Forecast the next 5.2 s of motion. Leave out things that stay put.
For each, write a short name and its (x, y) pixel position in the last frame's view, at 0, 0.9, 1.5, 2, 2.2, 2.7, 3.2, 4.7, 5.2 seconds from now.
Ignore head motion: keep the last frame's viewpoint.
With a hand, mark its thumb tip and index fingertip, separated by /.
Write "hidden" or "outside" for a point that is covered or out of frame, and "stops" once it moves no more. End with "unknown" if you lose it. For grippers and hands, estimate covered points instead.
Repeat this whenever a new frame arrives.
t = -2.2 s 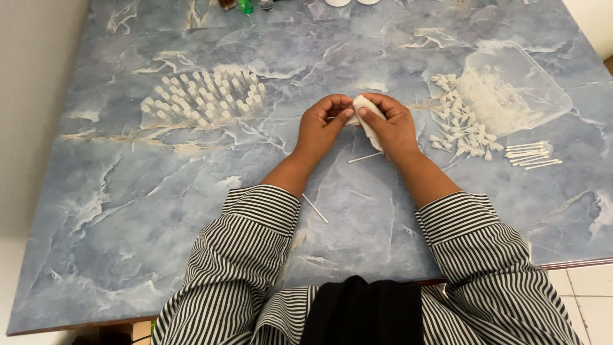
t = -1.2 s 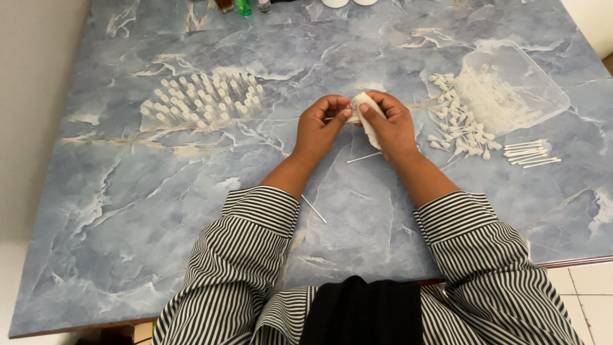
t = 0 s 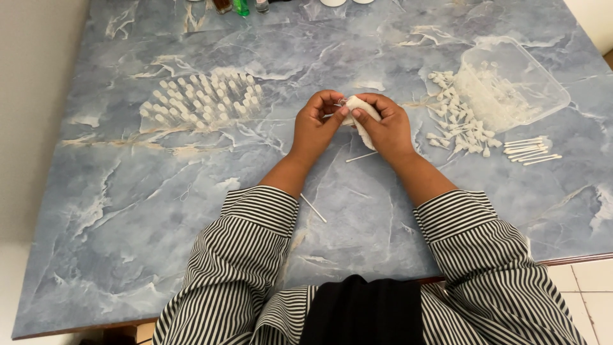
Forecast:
folded white tissue: (363, 117) (349, 117) stops
white cotton swab: (363, 156) (363, 156) (358, 157) (357, 147) (354, 133) (361, 103) (358, 109) (356, 109) (353, 112)
left hand: (349, 108)/(342, 96) (334, 101)/(332, 88) (339, 105)/(338, 92) (345, 107)/(341, 92) (344, 109)/(340, 93) (342, 110)/(340, 95) (349, 118)/(350, 103) stops
right hand: (356, 108)/(357, 96) (349, 127)/(344, 112) (368, 154)/(369, 150) (364, 148)/(371, 150) (363, 137)/(364, 133) (376, 104)/(374, 101) (366, 106)/(366, 107) (366, 108)/(364, 108) (361, 111)/(361, 112)

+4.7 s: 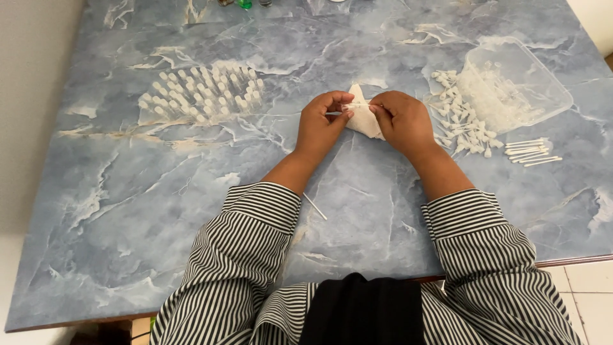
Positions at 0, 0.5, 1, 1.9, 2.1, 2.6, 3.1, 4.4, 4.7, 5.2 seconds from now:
right hand: (372, 105)/(371, 105) (367, 108)/(367, 109) (366, 110)/(366, 109) (365, 117)/(363, 115) (365, 113)/(364, 111) (368, 111)/(366, 111) (366, 112)/(364, 112) (373, 116)/(369, 117) (372, 108)/(371, 108) (375, 110)/(372, 109)

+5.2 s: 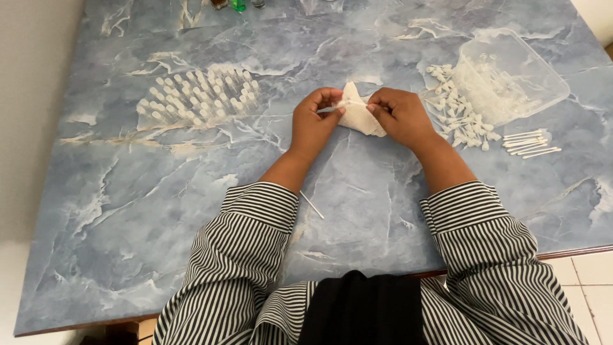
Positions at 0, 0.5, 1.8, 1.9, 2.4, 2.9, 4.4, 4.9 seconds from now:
white cotton swab: (359, 103) (356, 162) stops
small clear plastic tube: (334, 106) (334, 99) (350, 105) (350, 105) (349, 110) (350, 106) (348, 126) (346, 123)
left hand: (343, 109)/(340, 93) (338, 103)/(333, 87) (352, 112)/(349, 93) (352, 112)/(349, 92) (352, 113)/(351, 102) (355, 113)/(350, 96) (349, 137)/(343, 123) (347, 135)/(342, 122)
right hand: (370, 108)/(368, 107) (355, 145)/(356, 140) (357, 108)/(355, 104) (356, 108)/(355, 104) (356, 112)/(356, 103) (356, 109)/(355, 102) (355, 133)/(352, 124) (360, 127)/(357, 119)

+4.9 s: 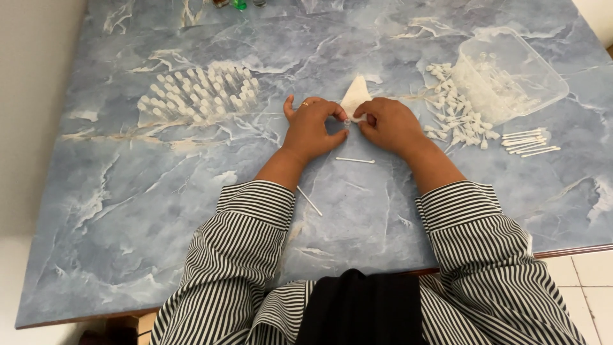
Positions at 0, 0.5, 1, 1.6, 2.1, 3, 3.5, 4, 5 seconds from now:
white cotton swab: (355, 159) (355, 159) (355, 159) (355, 159) (355, 159) (355, 159) (355, 159) (355, 159) (342, 121)
small clear plastic tube: (348, 121) (348, 119) (387, 112) (431, 103) (429, 100) (360, 112) (331, 112) (335, 115) (315, 104)
left hand: (348, 133)/(344, 120) (354, 135)/(343, 115) (383, 95)/(388, 89) (428, 109)/(431, 100) (424, 105)/(432, 94) (364, 113)/(368, 104) (331, 119)/(331, 104) (335, 123)/(338, 111) (315, 109)/(318, 95)
right hand: (362, 125)/(359, 116) (359, 127)/(357, 119) (446, 74)/(441, 74) (443, 105)/(438, 100) (441, 100)/(436, 96) (369, 110)/(369, 109) (336, 115)/(335, 112) (346, 114)/(343, 112) (353, 125)/(354, 123)

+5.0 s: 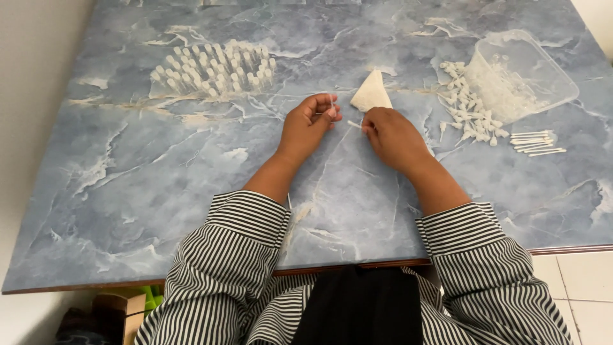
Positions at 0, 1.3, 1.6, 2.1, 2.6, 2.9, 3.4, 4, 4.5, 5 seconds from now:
folded white tissue: (372, 94) (372, 94) (372, 94) (372, 94) (372, 94) (372, 94) (374, 96) (396, 124) (369, 139) (355, 140)
white cotton swab: (359, 126) (357, 119) (351, 146) (359, 150) stops
small clear plastic tube: (332, 107) (337, 107) (341, 105) (350, 123) (353, 119) (352, 119) (351, 115) (349, 115) (357, 124) (353, 125)
left hand: (332, 112)/(335, 99) (338, 107)/(340, 100) (341, 108)/(340, 96) (355, 128)/(354, 112) (353, 126)/(353, 110) (353, 125)/(352, 107) (351, 123)/(350, 106) (349, 124)/(350, 108) (360, 130)/(359, 119) (358, 127)/(357, 119)
right hand: (366, 131)/(367, 129) (367, 124)/(363, 124) (359, 151)/(356, 142) (363, 125)/(360, 120) (364, 119)/(362, 109) (367, 119)/(365, 105) (378, 117)/(379, 96) (391, 116)/(403, 114) (366, 130)/(365, 125) (357, 131)/(359, 120)

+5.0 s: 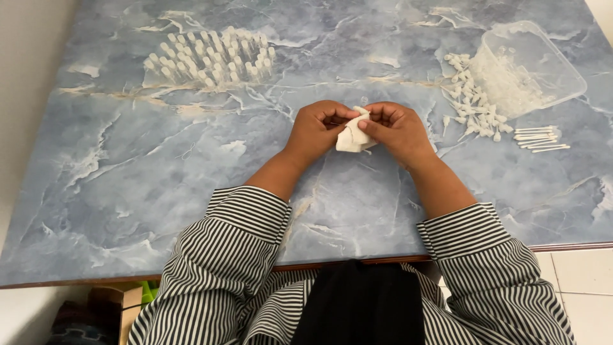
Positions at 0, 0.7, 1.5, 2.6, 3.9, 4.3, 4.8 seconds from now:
folded white tissue: (354, 133) (375, 119) (351, 131) (364, 150) stops
small clear plastic tube: (352, 118) (357, 110) (350, 112) (352, 112) (365, 112) (361, 111) (364, 94)
left hand: (358, 121)/(356, 112) (355, 118)/(357, 103) (354, 112)/(351, 107) (348, 110)/(348, 104) (364, 118)/(364, 106) (363, 115)/(367, 108) (367, 105)/(366, 90)
right hand: (356, 125)/(358, 112) (385, 106)/(386, 98) (356, 122)/(361, 104) (360, 133)/(362, 114) (370, 109)/(367, 104) (369, 109)/(367, 103) (365, 119)/(371, 80)

